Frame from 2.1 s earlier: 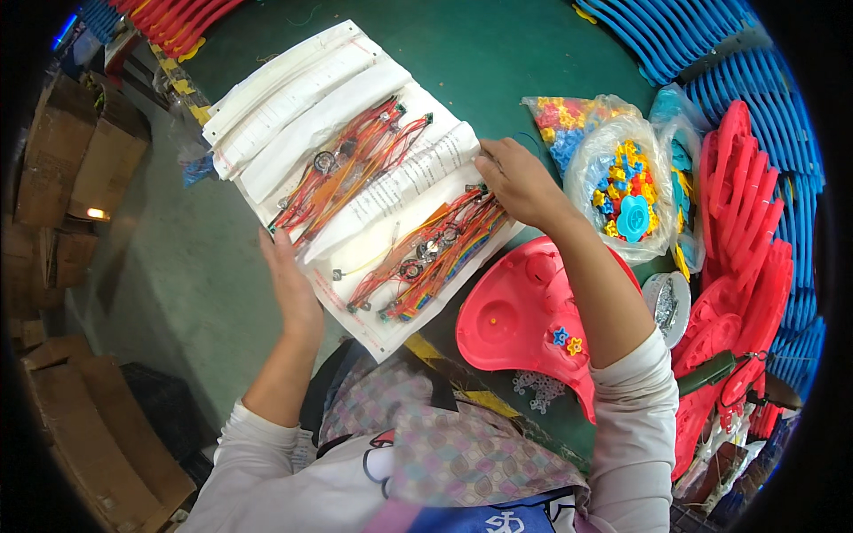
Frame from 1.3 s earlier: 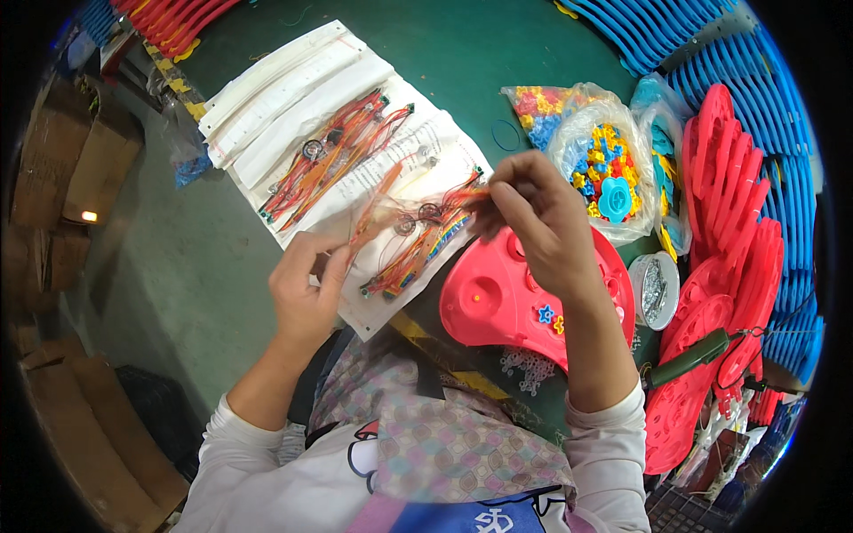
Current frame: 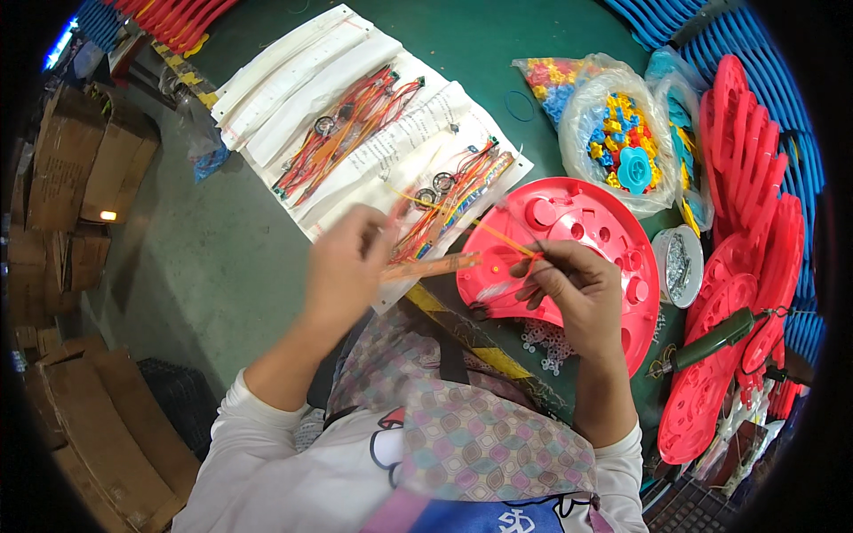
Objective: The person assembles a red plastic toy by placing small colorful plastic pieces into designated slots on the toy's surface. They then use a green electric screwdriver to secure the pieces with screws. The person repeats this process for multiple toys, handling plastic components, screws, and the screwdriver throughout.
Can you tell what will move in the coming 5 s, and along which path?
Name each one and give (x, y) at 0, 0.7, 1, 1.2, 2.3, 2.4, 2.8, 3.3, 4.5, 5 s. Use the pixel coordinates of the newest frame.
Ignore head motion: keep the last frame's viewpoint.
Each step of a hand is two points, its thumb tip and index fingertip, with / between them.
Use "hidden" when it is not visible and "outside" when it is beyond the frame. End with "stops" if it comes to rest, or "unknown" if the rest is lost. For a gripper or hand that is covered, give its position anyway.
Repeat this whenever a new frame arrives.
wire harness with orange circuit board: (480, 253) (488, 233) (500, 235) (466, 209) (491, 205) (496, 204) (510, 237) (575, 287) stops
green electric screwdriver: (713, 338) (713, 338) (713, 338) (713, 338) (713, 338) (713, 338) (713, 338) (713, 338) (689, 395) (691, 403)
left hand: (393, 234)/(379, 227) (356, 200)/(350, 206) (355, 210)/(346, 212) (363, 212)/(355, 215) (434, 208)/(446, 191) (452, 195)/(461, 185) (487, 226)/(487, 219) (571, 291)/(577, 277) (555, 287)/(561, 277) (561, 288)/(571, 281)
right hand: (531, 269)/(522, 249) (546, 252)/(541, 239) (529, 263)/(543, 230) (486, 256)/(489, 222) (460, 321)/(462, 265) (486, 296)/(501, 244) (540, 262)/(548, 247) (659, 346)/(680, 341) (664, 447)/(663, 338) (664, 476)/(681, 353)

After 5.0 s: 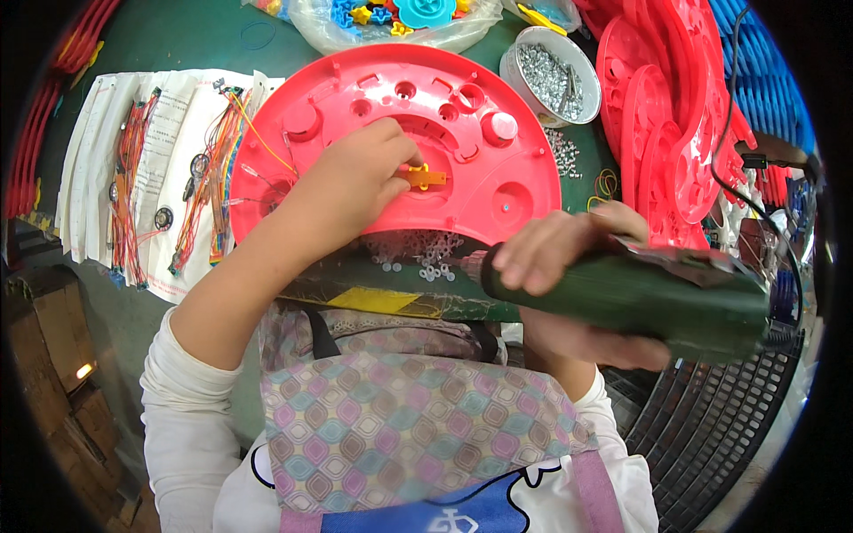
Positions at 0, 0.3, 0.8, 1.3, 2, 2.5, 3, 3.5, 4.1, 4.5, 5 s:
wire harness with orange circuit board: (416, 176) (421, 185) (421, 185) (412, 186) (280, 201) (283, 197) (285, 197) (426, 170) (388, 156) stops
green electric screwdriver: (626, 293) (626, 224) (614, 212) (599, 212) (620, 208) (629, 214) (614, 185) (543, 254) (494, 263) (566, 255) (566, 248)
left hand: (400, 181)/(407, 166) (408, 211)/(422, 187) (406, 209)/(415, 194) (395, 190)/(391, 186) (431, 188)/(418, 179) (434, 194)/(438, 179) (431, 192)/(424, 180) (422, 169)/(421, 151) (343, 217)/(331, 204) (344, 233)/(346, 217) (353, 244)/(355, 224)
right hand: (658, 385)/(588, 184) (691, 324)/(619, 108) (678, 310)/(594, 99) (647, 332)/(544, 86) (657, 334)/(575, 90) (670, 329)/(596, 105) (632, 241)/(524, 89) (590, 349)/(455, 193) (472, 346)/(427, 157) (596, 335)/(514, 148) (617, 343)/(528, 158)

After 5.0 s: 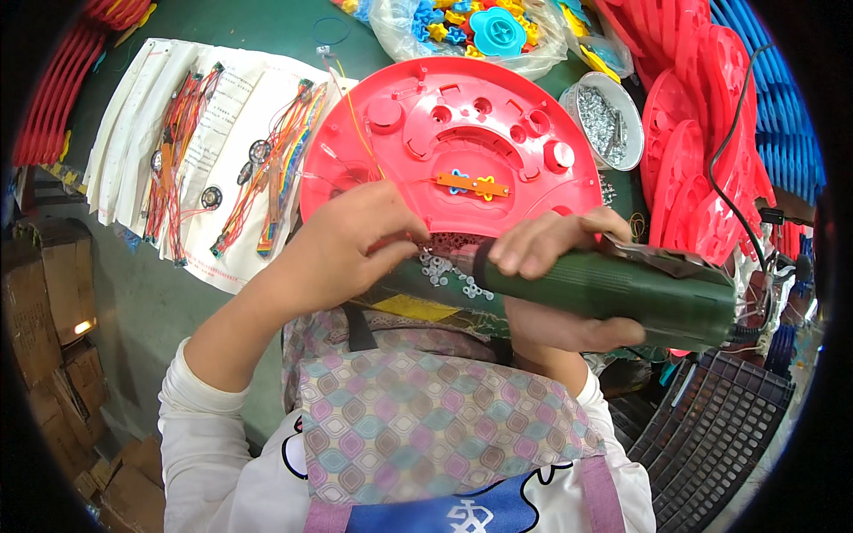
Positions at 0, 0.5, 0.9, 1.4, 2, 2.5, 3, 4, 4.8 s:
wire harness with orange circuit board: (456, 183) (456, 183) (456, 183) (447, 184) (435, 185) (461, 185) (479, 173) (514, 193) (498, 198)
green electric screwdriver: (606, 286) (660, 265) (657, 208) (609, 179) (635, 168) (643, 199) (637, 192) (676, 219) (705, 262)
left hand: (407, 253)/(414, 235) (438, 235)/(436, 222) (446, 194)/(440, 185) (436, 187)/(433, 180) (375, 189)/(382, 175) (434, 188)/(446, 168) (437, 173)/(428, 150) (541, 140)/(552, 128) (530, 147)/(540, 135)
right hand: (638, 371)/(592, 208) (695, 368)/(654, 165) (684, 298)/(606, 109) (587, 227)/(502, 105) (708, 214)/(578, 81) (709, 254)/(622, 104) (669, 209)/(598, 129) (706, 218)/(658, 160) (733, 269)/(708, 216)

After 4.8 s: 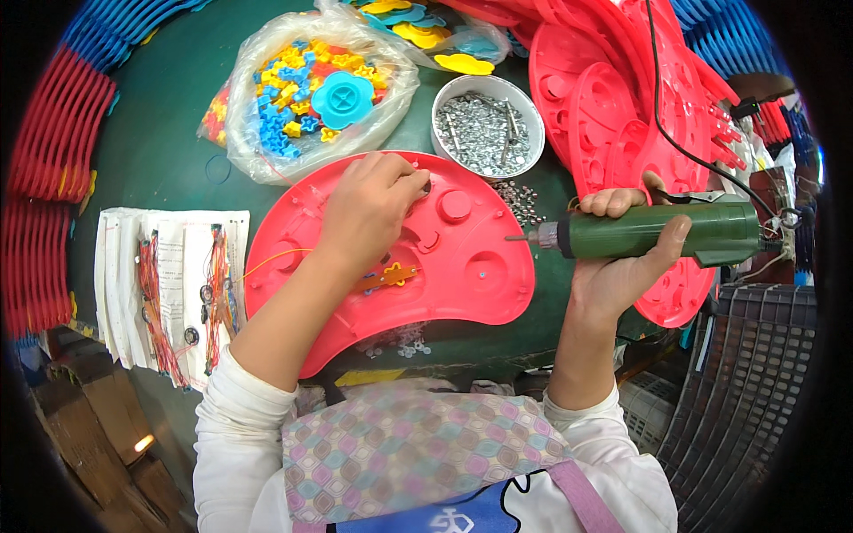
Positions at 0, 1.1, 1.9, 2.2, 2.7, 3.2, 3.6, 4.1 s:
wire harness with orange circuit board: (382, 270) (362, 251) stops
green electric screwdriver: (653, 232) (672, 279) (636, 297) (637, 298) (633, 305) (632, 318) (629, 328) (615, 314)
left hand: (415, 195)/(420, 179) (458, 251)/(473, 222) (471, 287)/(477, 275) (464, 282)/(476, 268) (470, 296)/(455, 283) (470, 295)/(464, 283) (475, 317)/(456, 289) (470, 329)/(465, 284)
right hand: (692, 226)/(642, 172) (716, 327)/(689, 214) (683, 339)/(637, 225) (680, 342)/(637, 224) (678, 353)/(633, 234) (671, 377)/(628, 240) (636, 390)/(608, 252) (600, 361)/(570, 250)

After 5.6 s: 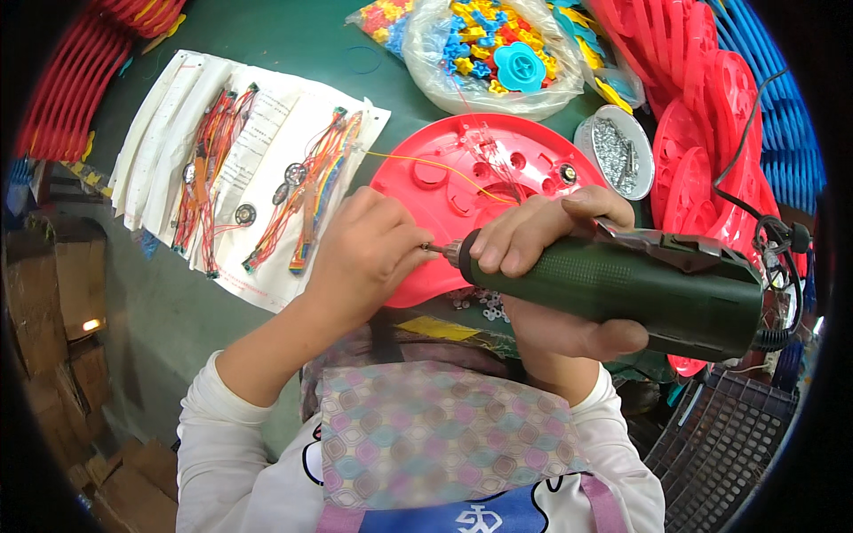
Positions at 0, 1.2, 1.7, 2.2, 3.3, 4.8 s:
red plastic toy tray: (482, 203) (482, 203) (482, 194) (474, 196) (476, 220) (476, 220)
green electric screwdriver: (613, 282) (547, 256) (594, 215) (701, 279) (715, 237) (709, 224)
left hand: (424, 256)/(425, 239) (390, 240)/(372, 200) (367, 212)/(362, 183) (344, 210)/(340, 174) (594, 191)/(595, 184) (547, 186)/(553, 174)
right hand: (657, 368)/(574, 178) (513, 296)/(451, 198) (671, 237)/(548, 127) (751, 307)/(723, 221) (737, 274)/(714, 191) (735, 280)/(703, 164)

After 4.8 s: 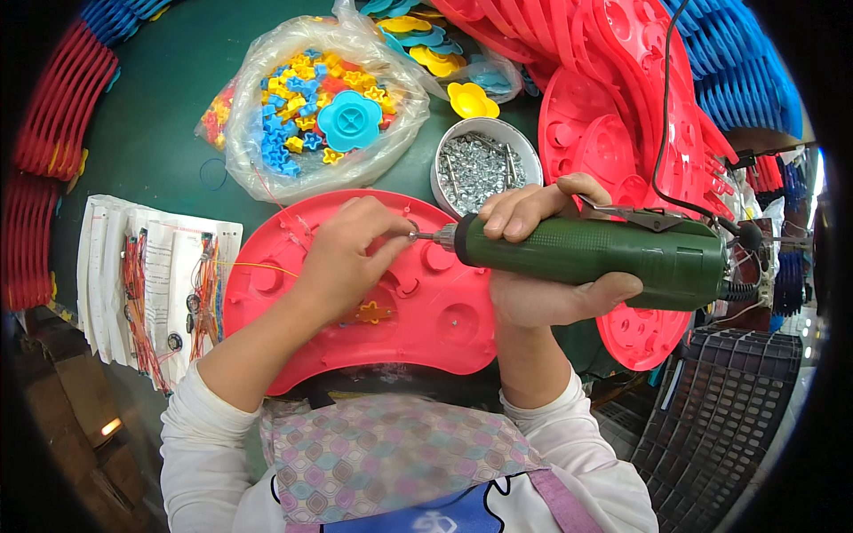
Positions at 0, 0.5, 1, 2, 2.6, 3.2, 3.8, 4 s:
green electric screwdriver: (593, 253) (573, 238) (565, 227) (577, 245) (574, 239) (556, 235) stops
left hand: (405, 243)/(408, 228) (402, 242)/(402, 230) (398, 244)/(403, 229) (407, 247)/(408, 232) (395, 243)/(397, 227) (389, 238)/(390, 227) (400, 248)/(395, 233) (395, 244)/(385, 223)
right hand: (651, 312)/(570, 171) (618, 274)/(533, 160) (598, 254)/(514, 156) (648, 318)/(561, 164) (629, 284)/(543, 168) (603, 316)/(491, 146) (632, 318)/(524, 147) (617, 316)/(511, 152)

